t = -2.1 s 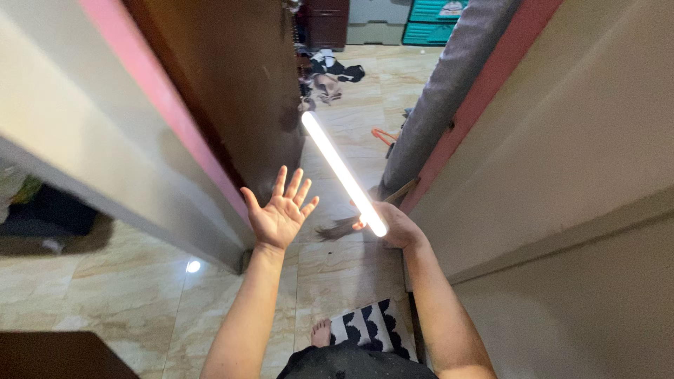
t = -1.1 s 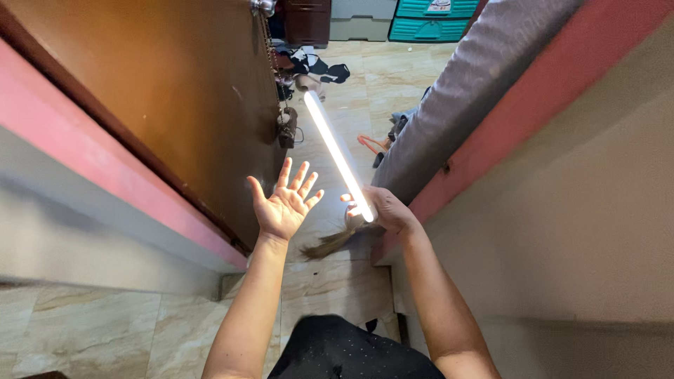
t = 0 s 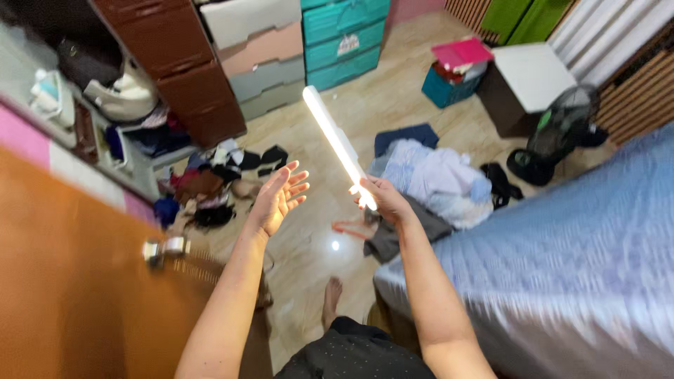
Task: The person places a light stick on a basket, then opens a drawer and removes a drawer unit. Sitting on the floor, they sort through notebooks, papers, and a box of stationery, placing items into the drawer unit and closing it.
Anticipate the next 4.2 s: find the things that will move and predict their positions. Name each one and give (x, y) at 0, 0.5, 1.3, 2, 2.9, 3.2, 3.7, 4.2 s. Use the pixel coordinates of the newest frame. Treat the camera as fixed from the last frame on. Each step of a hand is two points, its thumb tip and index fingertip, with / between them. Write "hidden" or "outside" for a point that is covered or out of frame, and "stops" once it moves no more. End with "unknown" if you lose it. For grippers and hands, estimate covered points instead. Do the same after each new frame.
white LED light stick: (339, 147) (315, 33) outside outside outside outside outside outside
left hand: (283, 171)/(295, 165) (264, 60)/(267, 58) outside outside outside outside outside outside
right hand: (362, 181)/(351, 182) (344, 63)/(340, 72) outside outside outside outside outside outside

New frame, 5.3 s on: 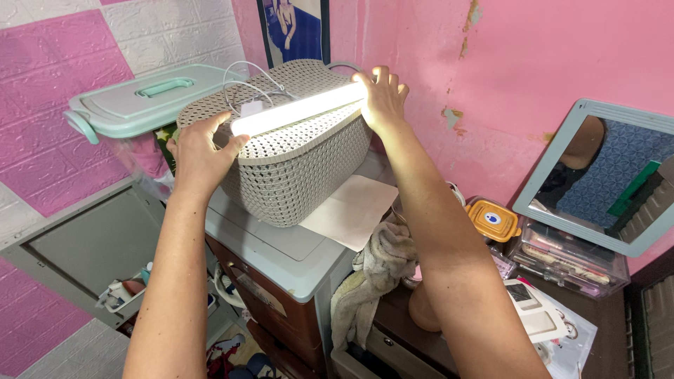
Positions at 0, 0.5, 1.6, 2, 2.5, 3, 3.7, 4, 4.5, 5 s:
white LED light stick: (299, 109) (299, 109) (343, 142) hidden hidden hidden hidden hidden hidden hidden
left hand: (248, 140)/(229, 115) (248, 142)/(229, 117) (430, 250)/(441, 221) outside unknown

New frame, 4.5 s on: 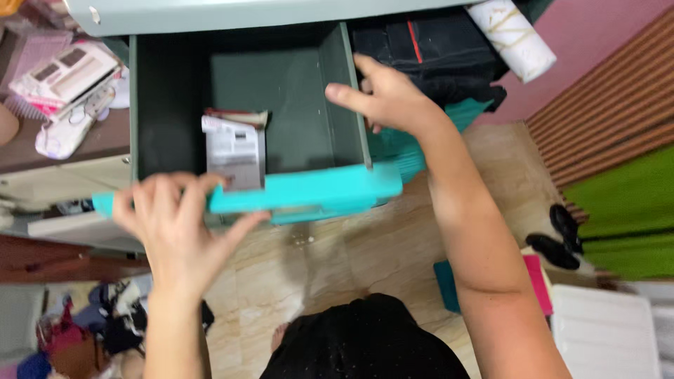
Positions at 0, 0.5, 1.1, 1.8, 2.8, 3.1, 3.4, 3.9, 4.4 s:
grey drawer with teal front: (251, 121) (231, 192) (263, 317) (476, 313) (620, 305) (621, 305) (631, 315) (644, 322) (619, 329)
left hand: (267, 216)/(222, 190) (166, 322)/(159, 296) outside (404, 355)/(422, 342) (593, 255)/(609, 262) (621, 252)/(635, 261) (645, 254)/(656, 268) (647, 260)/(627, 252) (610, 272)/(602, 271)
right hand: (336, 96)/(347, 69) (332, 212)/(335, 171) (388, 356)/(394, 318) (499, 376)/(526, 365) (585, 341)/(602, 360) (587, 335)/(598, 358) (587, 321)/(583, 346) (612, 286)/(600, 306) (547, 283)/(540, 282)

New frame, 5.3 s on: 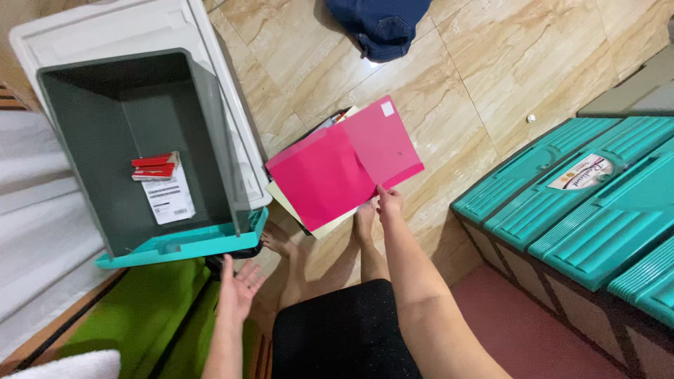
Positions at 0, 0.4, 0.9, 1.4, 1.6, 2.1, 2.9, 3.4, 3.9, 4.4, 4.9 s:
pink plastic folder: (345, 164) (433, 132) (480, 80) stops
yellow pad with handwritten pages: (286, 204) (286, 204) (341, 163) (333, 159) (328, 154) (327, 153) (337, 155) (355, 185) (351, 200) (412, 301) (544, 265)
left hand: (226, 257)/(229, 255) (284, 257)/(282, 251) (298, 246)/(295, 239) (302, 247)/(298, 239) (302, 248)/(298, 237) (302, 249)/(299, 238) (307, 218)/(300, 200) (321, 190)/(279, 157) (270, 188)/(263, 163) (332, 170)/(335, 136) (324, 128)/(332, 112)
right hand: (380, 179)/(386, 185) (445, 172)/(445, 173) (372, 177)/(385, 183) (370, 181)/(374, 183) (364, 177)/(376, 183) (359, 177)/(367, 182) (350, 199)/(351, 188) (405, 171)/(393, 171) (402, 197)/(390, 200) (479, 238)/(452, 222) (573, 186)/(530, 168)

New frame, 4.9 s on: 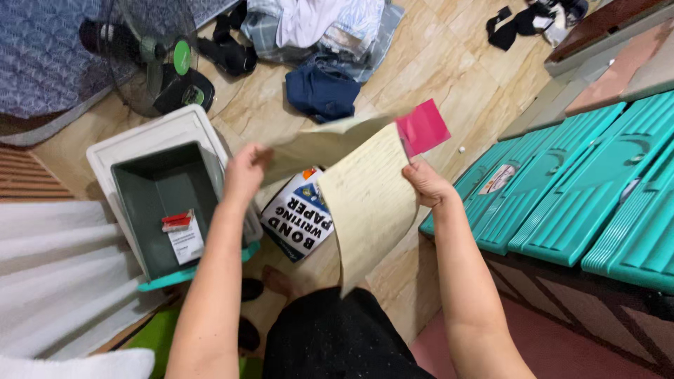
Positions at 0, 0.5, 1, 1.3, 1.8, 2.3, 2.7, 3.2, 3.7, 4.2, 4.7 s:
yellow pad with handwritten pages: (363, 195) (318, 184) (302, 206) (326, 214) (312, 216) (265, 188) (257, 211) (248, 223) (259, 229) (250, 210) (224, 234)
left hand: (265, 159)/(267, 151) (291, 209)/(301, 193) (311, 289)/(313, 283) (293, 285)/(299, 280) (276, 240)/(301, 221) (211, 189)/(219, 180) (213, 204)/(198, 195) (204, 230)/(199, 213) (156, 253)/(180, 222) (232, 242)/(232, 231) (185, 255)/(208, 235)
right hand: (403, 169)/(389, 166) (347, 187)/(344, 188) (319, 220)/(313, 219) (342, 229)/(336, 227) (347, 226)/(343, 221) (303, 207)/(301, 196) (306, 216)/(301, 205) (290, 216)/(283, 205) (297, 195)/(291, 187) (283, 172)/(282, 161) (263, 220)/(259, 171)

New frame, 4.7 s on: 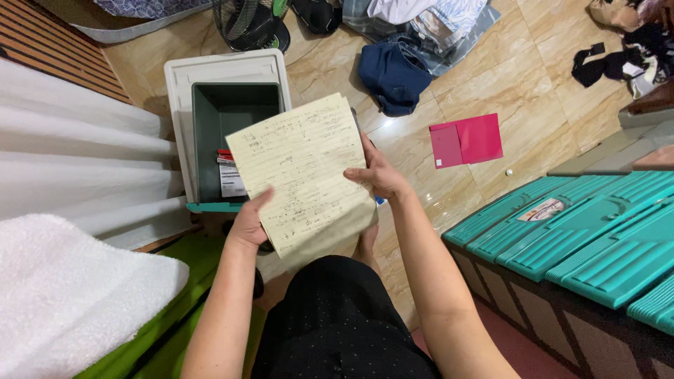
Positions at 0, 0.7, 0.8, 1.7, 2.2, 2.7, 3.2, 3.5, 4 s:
yellow pad with handwritten pages: (303, 177) (274, 172) (269, 170) (186, 158) (135, 221) (135, 213) (165, 219) (175, 239) (217, 221)
bond writing paper pack: (394, 207) (394, 207) (394, 207) (333, 94) (241, 125) (232, 128) (232, 128) (232, 128) (233, 134)
pink spiral notebook: hidden hidden hidden (251, 148) (203, 188) (217, 193) (264, 160) (232, 223) (181, 255)
left hand: (269, 184)/(284, 174) (271, 190)/(264, 180) (268, 191)/(261, 181) (194, 194)/(182, 184) (136, 249)/(121, 239) (127, 252)/(107, 236) (159, 248)/(154, 238) (185, 261)/(187, 251) (178, 265)/(177, 257)
right hand: (346, 174)/(350, 128) (364, 174)/(362, 174) (364, 187)/(365, 187) (349, 152)/(351, 141) (268, 146)/(276, 129) (218, 192)/(211, 180) (278, 151)/(274, 145) (227, 198)/(217, 192) (262, 147)/(272, 117)

